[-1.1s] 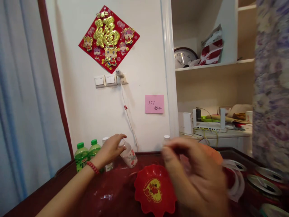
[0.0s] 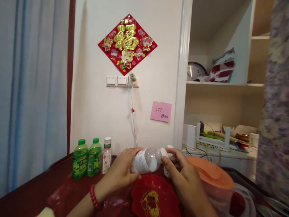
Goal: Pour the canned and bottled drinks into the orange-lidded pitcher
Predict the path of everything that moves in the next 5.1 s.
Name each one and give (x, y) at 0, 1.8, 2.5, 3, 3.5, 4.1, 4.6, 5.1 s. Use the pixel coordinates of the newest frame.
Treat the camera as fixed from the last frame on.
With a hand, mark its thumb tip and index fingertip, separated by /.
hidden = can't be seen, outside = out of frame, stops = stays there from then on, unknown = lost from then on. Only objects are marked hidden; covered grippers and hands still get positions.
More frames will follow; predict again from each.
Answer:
small clear bottle with white and peach label: (145, 161) (150, 174) (152, 184) (152, 185) (152, 184) (155, 181) (157, 182) (158, 187)
white cap of the peach-label bottle: (162, 155) hidden hidden hidden hidden hidden outside outside
clear pitcher with orange lid: (212, 192) (212, 192) (212, 192) (203, 197) (197, 181) (191, 185) (200, 189) hidden
left hand: (142, 174)/(145, 152) (154, 186)/(152, 164) (154, 196)/(154, 173) (151, 199)/(154, 175) (152, 203)/(153, 178) (154, 205)/(154, 179) (155, 203)/(155, 177) (155, 209)/(156, 184)

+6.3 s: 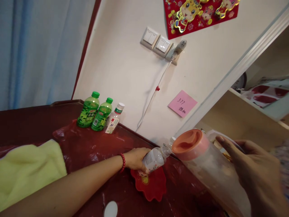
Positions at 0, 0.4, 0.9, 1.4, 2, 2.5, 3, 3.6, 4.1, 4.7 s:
clear pitcher with orange lid: (210, 171) (208, 167) (207, 166) (207, 166) (207, 166) (207, 164) (206, 163) stops
right hand: (217, 136)/(224, 146) (212, 134)/(221, 144) (209, 133)/(219, 143) (210, 133)/(220, 142) (210, 133)/(220, 142) (209, 132)/(219, 142) (207, 130)/(217, 141) stops

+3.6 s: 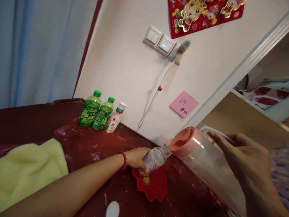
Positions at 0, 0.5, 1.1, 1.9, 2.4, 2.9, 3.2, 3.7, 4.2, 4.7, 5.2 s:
clear pitcher with orange lid: (209, 164) (209, 164) (208, 163) (208, 162) (208, 162) (207, 162) (207, 162) (206, 161) (206, 161) (204, 164) (200, 172)
right hand: (209, 132)/(219, 142) (209, 132)/(219, 142) (209, 132)/(219, 142) (208, 131)/(218, 141) (207, 131)/(217, 140) (206, 131)/(216, 140) (205, 131)/(216, 141) (204, 131)/(215, 141) (204, 131)/(214, 141) (203, 132)/(213, 142) (222, 151)/(222, 164)

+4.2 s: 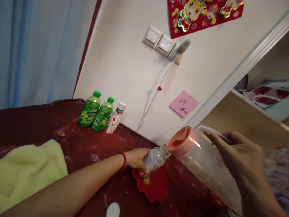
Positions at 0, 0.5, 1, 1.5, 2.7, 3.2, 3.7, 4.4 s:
small clear bottle with white and peach label: (154, 160) (154, 160) (153, 159) (153, 158) (154, 159) (153, 161) (157, 163) (162, 166)
white cap of the peach-label bottle: (113, 211) (113, 211) (113, 211) (113, 211) (113, 211) (147, 190) (180, 169) (181, 165)
clear pitcher with orange lid: (206, 162) (204, 165) (200, 172) (201, 179) (205, 182) stops
left hand: (147, 176)/(153, 161) (147, 176)/(154, 161) (150, 173)/(156, 156) (152, 168)/(157, 152) (153, 172)/(157, 154) (150, 176)/(155, 157) unknown
right hand: (204, 131)/(215, 141) (203, 132)/(213, 142) (222, 151)/(222, 164) (240, 185)/(227, 194) (232, 214)/(226, 205) (110, 207)/(108, 203) (181, 175)/(176, 159) (184, 171)/(178, 154)

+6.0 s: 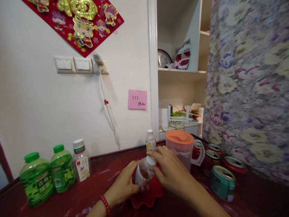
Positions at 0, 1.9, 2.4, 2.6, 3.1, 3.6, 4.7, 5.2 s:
small clear bottle with white and peach label: (144, 172) (154, 138) (150, 142) stops
white cap of the peach-label bottle: (151, 160) (142, 124) (145, 130) (145, 131) stops
clear tea bottle with white label and green neck band: (82, 162) (82, 162) (82, 162) (82, 162) (82, 162) (84, 166) (127, 175) (111, 174)
white cap of the tea bottle: (79, 143) (79, 143) (79, 143) (79, 143) (79, 143) hidden (131, 168) (134, 170)
left hand: (146, 188)/(148, 164) (143, 146)/(138, 139) (147, 149)/(142, 143) unknown
right hand: (153, 166)/(146, 156) (202, 124)/(214, 140) (202, 122)/(215, 139) (201, 123)/(214, 140) (193, 129)/(205, 145) (194, 128)/(208, 146) (138, 179)/(139, 168) (143, 180)/(136, 170)

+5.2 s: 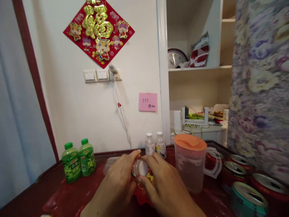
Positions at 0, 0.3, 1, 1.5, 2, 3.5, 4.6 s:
clear tea bottle with white label and green neck band: (116, 166) (118, 164) (121, 162) (134, 168) (142, 162) (142, 163) (145, 164)
left hand: (130, 171)/(141, 152) (133, 168)/(139, 150) (132, 167)/(139, 149) (133, 153)/(125, 138) (142, 149)/(133, 135) (141, 152)/(140, 147) (147, 167)/(143, 152)
right hand: (144, 178)/(138, 167) (150, 175)/(133, 163) (150, 171)/(135, 160) outside/(117, 216) outside (214, 140)/(207, 142) (210, 144)/(208, 153)

